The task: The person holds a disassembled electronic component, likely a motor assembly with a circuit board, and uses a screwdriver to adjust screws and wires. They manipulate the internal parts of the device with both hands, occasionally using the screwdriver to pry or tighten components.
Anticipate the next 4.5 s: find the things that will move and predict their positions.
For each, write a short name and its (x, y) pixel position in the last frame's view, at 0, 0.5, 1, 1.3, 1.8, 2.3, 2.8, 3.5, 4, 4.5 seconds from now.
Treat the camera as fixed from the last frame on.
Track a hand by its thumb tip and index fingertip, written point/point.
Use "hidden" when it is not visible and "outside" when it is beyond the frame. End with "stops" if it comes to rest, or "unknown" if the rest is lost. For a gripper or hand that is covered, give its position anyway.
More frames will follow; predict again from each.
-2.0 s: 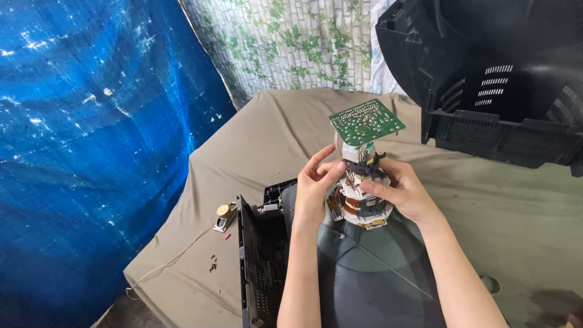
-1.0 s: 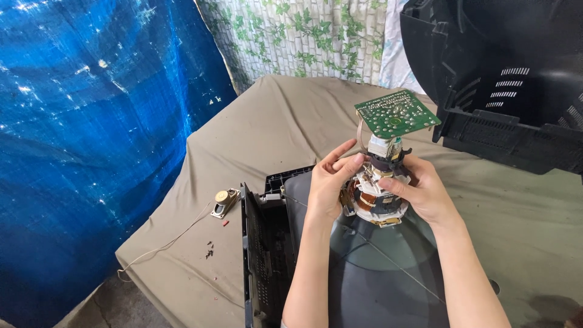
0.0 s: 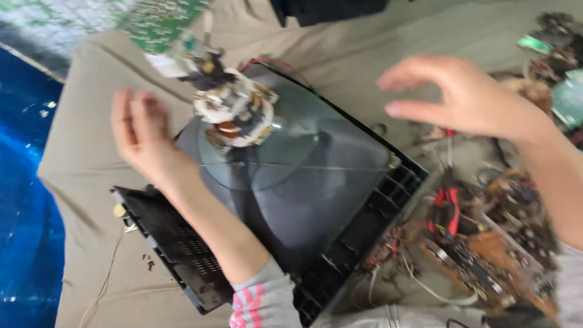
small screwdriver with red and clear handle: (449, 141) (449, 141) (457, 135) (506, 93) (293, 228) (119, 130) (156, 101) (165, 104) (167, 105) (169, 101)
left hand: (138, 104)/(127, 91) (170, 182)/(149, 170) (248, 241)/(247, 227) (244, 258)/(231, 239) (253, 244)/(251, 210) (34, 148)/(49, 122) (91, 109)/(108, 90) (99, 104)/(120, 92) (101, 106)/(122, 93) (114, 100)/(124, 90)
right hand: (395, 114)/(385, 86) (472, 205)/(465, 198) (454, 142)/(462, 123) (504, 99)/(503, 106) (310, 236)/(320, 236) (194, 115)/(175, 66) (178, 127)/(170, 108) (186, 125)/(173, 101) stops

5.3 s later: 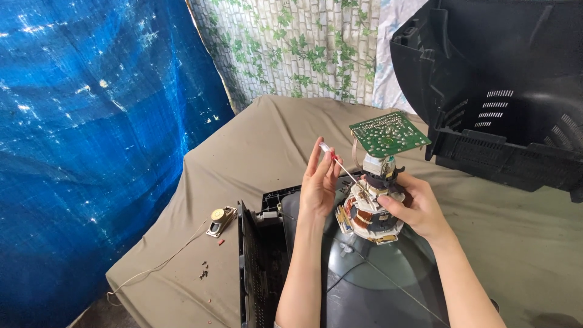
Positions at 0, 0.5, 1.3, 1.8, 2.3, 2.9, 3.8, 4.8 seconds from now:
small screwdriver with red and clear handle: (343, 169) (343, 166) (346, 165) (348, 168) (348, 164) (352, 160) (350, 159) (356, 167)
left hand: (327, 153)/(318, 141) (329, 153)/(318, 141) (331, 148)/(327, 139) (335, 144)/(331, 138) (334, 143)/(332, 138) (340, 141)/(338, 130) (336, 137)/(338, 129) (349, 146)/(343, 140)
right hand: (374, 203)/(373, 184) (374, 202)/(375, 184) (372, 205)/(374, 186) (373, 207)/(375, 187) (362, 204)/(364, 183) (367, 206)/(370, 179) stops

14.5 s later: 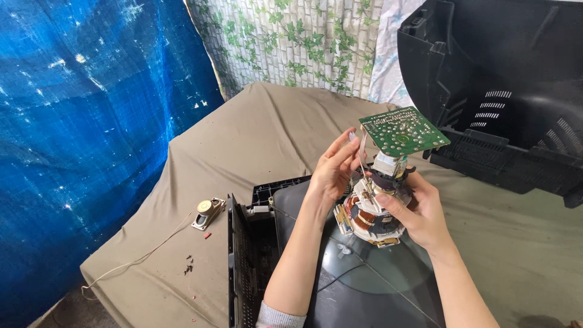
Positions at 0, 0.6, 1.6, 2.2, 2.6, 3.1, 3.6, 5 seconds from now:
left hand: (356, 141)/(352, 133) (349, 136)/(355, 133) (347, 140)/(353, 140) (353, 140)/(361, 141) (349, 136)/(364, 141) (353, 140)/(362, 140) (347, 137)/(355, 135) (343, 147)/(343, 146)

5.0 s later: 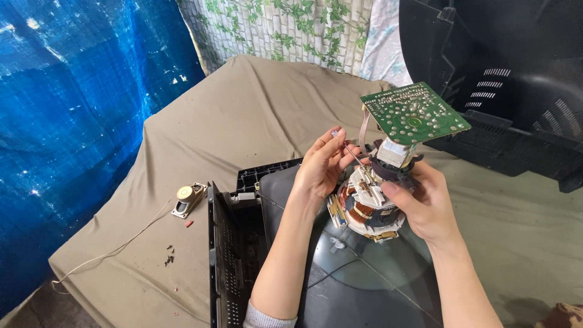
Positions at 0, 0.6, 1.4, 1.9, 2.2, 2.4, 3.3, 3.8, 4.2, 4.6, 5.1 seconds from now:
small screwdriver with red and clear handle: (353, 155) (354, 156) (353, 149) (351, 145) (353, 147) (352, 144) (352, 145) (351, 146) (342, 142) (341, 138) (346, 140)
left hand: (340, 131)/(339, 130) (347, 129)/(345, 126) (336, 123)/(339, 121) (332, 118)/(339, 114) (338, 122)/(338, 116) (338, 122)/(340, 118) (338, 123)/(339, 122) (338, 122)/(337, 120) (324, 118)/(319, 108) (358, 164)/(317, 101) (360, 171)/(326, 105)
right hand: (379, 190)/(381, 166) (371, 190)/(378, 173) (369, 191)/(379, 169) (363, 193)/(375, 166) (363, 196)/(375, 167) (362, 195)/(374, 166) (361, 196)/(374, 165) (365, 192)/(373, 171) (372, 191)/(375, 171) (382, 189)/(383, 173) (379, 198)/(380, 171)

